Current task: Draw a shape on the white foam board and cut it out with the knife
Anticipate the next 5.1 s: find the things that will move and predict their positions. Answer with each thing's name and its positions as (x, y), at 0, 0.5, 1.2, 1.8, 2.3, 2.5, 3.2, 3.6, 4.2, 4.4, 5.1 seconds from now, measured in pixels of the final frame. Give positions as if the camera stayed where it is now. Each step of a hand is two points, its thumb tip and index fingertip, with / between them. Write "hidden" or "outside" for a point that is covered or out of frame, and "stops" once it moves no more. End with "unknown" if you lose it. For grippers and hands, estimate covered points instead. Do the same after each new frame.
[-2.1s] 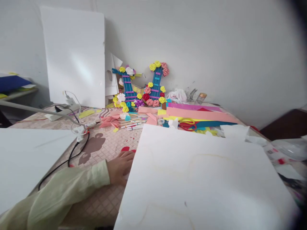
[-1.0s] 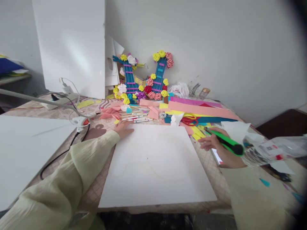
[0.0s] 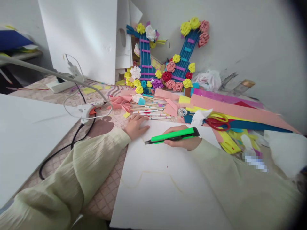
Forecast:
white foam board with yellow outline: (170, 166) (170, 166) (170, 166) (170, 166) (170, 166) (170, 166) (170, 166) (178, 163) (200, 163) (183, 161) (176, 166)
green and black utility knife: (174, 135) (174, 137) (174, 139) (175, 141) (174, 141) (174, 141) (175, 141) (189, 129) (225, 116) (198, 125) (181, 137)
pale pink paper scrap: hidden hidden hidden hidden hidden hidden hidden hidden (155, 138) (138, 138) hidden
left hand: (148, 127)/(149, 120) (149, 127)/(149, 120) (148, 127)/(149, 120) (149, 126)/(150, 120) (149, 127)/(151, 122) (149, 128)/(151, 122) (149, 128)/(151, 123) (133, 111)/(139, 106) (138, 145)/(141, 139) (131, 152)/(133, 148) (130, 156)/(125, 155)
right hand: (165, 142)/(163, 140) (166, 144)/(163, 141) (166, 146)/(162, 142) (166, 150)/(157, 144) (166, 149)/(156, 145) (166, 148)/(157, 144) (167, 148)/(157, 144) (180, 136)/(172, 131) (211, 120)/(203, 112) (187, 132)/(179, 126) (171, 144)/(164, 139)

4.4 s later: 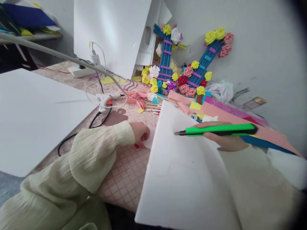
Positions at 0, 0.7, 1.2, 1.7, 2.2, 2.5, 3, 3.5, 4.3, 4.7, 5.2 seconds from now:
white foam board with yellow outline: (191, 162) (184, 166) (182, 164) stops
green and black utility knife: (217, 130) (196, 139) (192, 137) (190, 138) (191, 140) (191, 140) (193, 140) (194, 141) (196, 141) (199, 142) (202, 143)
left hand: (142, 146)/(144, 142) (141, 149)/(137, 147) (139, 146)/(137, 145) (151, 143)/(157, 126) (154, 154)/(160, 125) (154, 153)/(161, 125) (153, 154)/(160, 128) unknown
right hand: (203, 135)/(195, 129) (185, 144)/(178, 139) (182, 142)/(174, 137) (181, 142)/(173, 137) (181, 143)/(173, 138) (182, 144)/(174, 139) (184, 144)/(175, 139) (185, 146)/(177, 140) (188, 147)/(180, 141) (190, 147)/(182, 141) (193, 148)/(184, 142)

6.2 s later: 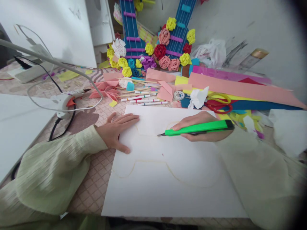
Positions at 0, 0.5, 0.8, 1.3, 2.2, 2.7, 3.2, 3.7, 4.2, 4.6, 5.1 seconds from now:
green and black utility knife: (196, 128) (199, 128) (202, 127) (202, 127) (178, 161) (174, 160) (173, 159) (172, 164) (173, 167) (175, 168) (178, 168)
right hand: (184, 136)/(173, 132) (189, 136)/(176, 131) (190, 136)/(176, 131) (192, 137)/(178, 131) (161, 169)/(151, 160) (160, 168)/(148, 159) (159, 168)/(148, 161) (160, 170)/(147, 164) (159, 173)/(145, 166) (162, 174)/(148, 167) (165, 174)/(150, 167)

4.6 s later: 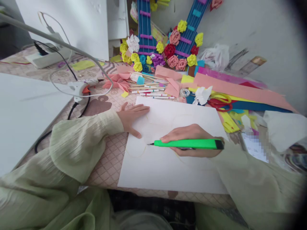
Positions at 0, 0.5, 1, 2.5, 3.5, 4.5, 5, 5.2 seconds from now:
green and black utility knife: (187, 144) (189, 145) (192, 145) (204, 145) (214, 145) (219, 146) (223, 146) (224, 147)
right hand: (174, 151)/(163, 144) (177, 151)/(164, 144) (179, 151)/(167, 144) (190, 150)/(177, 145) (197, 149)/(184, 145) (201, 150)/(189, 145) (203, 150)/(191, 146) (204, 150)/(192, 145)

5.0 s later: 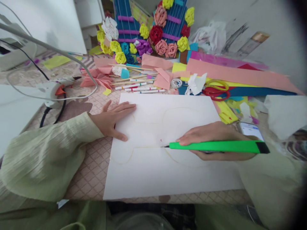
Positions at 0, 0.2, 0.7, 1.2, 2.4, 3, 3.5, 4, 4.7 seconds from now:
white foam board with yellow outline: (167, 140) (167, 140) (167, 140) (167, 128) (160, 124) (157, 125) (155, 125) (150, 117) (149, 118)
green and black utility knife: (216, 147) (217, 148) (216, 147) (223, 153) hidden (260, 184) (270, 191) (299, 186) (210, 137)
left hand: (129, 139)/(137, 107) (129, 139)/(137, 107) (129, 139)/(137, 107) (116, 119)/(116, 76) (126, 115)/(123, 110) unknown
right hand: (194, 151)/(180, 148) (196, 152)/(181, 147) (194, 151)/(181, 146) (199, 155)/(181, 145) (275, 119)/(249, 104) (265, 175)/(245, 166) (267, 177)/(256, 173) (261, 154)/(248, 144) (177, 121)/(180, 119)

